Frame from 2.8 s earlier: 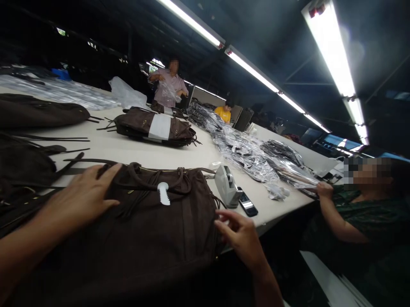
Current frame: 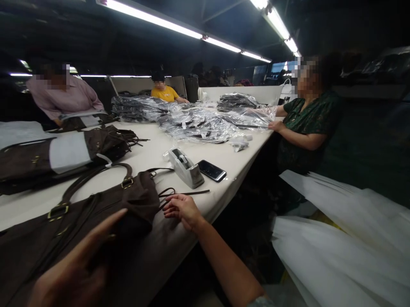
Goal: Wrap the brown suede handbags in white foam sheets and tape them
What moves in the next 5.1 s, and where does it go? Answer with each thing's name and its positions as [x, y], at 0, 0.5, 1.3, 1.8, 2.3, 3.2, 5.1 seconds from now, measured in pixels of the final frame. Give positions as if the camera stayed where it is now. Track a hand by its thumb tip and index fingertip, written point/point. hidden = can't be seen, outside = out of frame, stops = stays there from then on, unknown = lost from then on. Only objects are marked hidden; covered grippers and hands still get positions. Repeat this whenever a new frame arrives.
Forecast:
brown suede handbag: hidden [63, 242] [54, 272] [53, 275] [45, 288] [88, 269] outside
right hand: [168, 199]/[165, 201] [144, 193]/[142, 198] [149, 210]/[157, 214] [155, 233]/[161, 220] [162, 228]/[164, 228] [157, 203]/[161, 187] outside

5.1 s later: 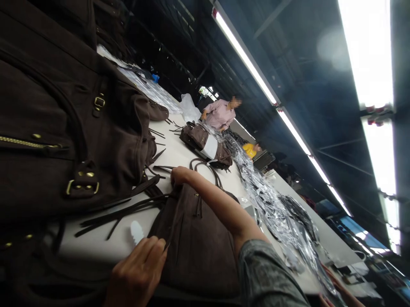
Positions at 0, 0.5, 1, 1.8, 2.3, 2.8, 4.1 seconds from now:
brown suede handbag: [199, 240] [200, 240] [199, 239] [199, 235] [199, 238] [203, 227] [195, 228]
left hand: [162, 245]/[164, 244] [160, 247]/[160, 245] [161, 246]/[160, 244] [161, 246]/[161, 244] [162, 245]/[161, 244] [157, 207]/[158, 206] [147, 204]/[144, 209]
right hand: [175, 187]/[173, 183] [174, 185]/[172, 188] [175, 187]/[174, 185] [177, 187]/[175, 182] [176, 178]/[173, 178] unknown

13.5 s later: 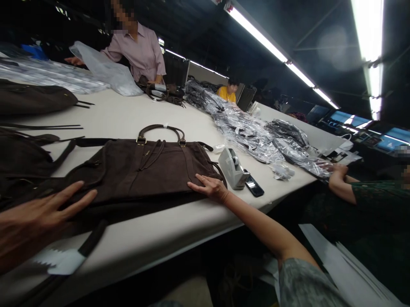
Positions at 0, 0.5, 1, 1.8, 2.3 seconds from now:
right hand: [203, 185]/[189, 186] [210, 189]/[191, 185] [208, 189]/[192, 182] [204, 184]/[206, 171] [202, 177]/[208, 169]

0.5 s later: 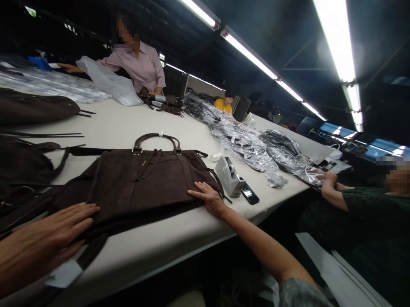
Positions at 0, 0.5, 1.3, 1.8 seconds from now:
brown suede handbag: [142, 189] [149, 181] [146, 184] [144, 185]
right hand: [207, 197]/[189, 192] [205, 197]/[190, 190] [202, 191]/[204, 178] [199, 185]/[205, 177]

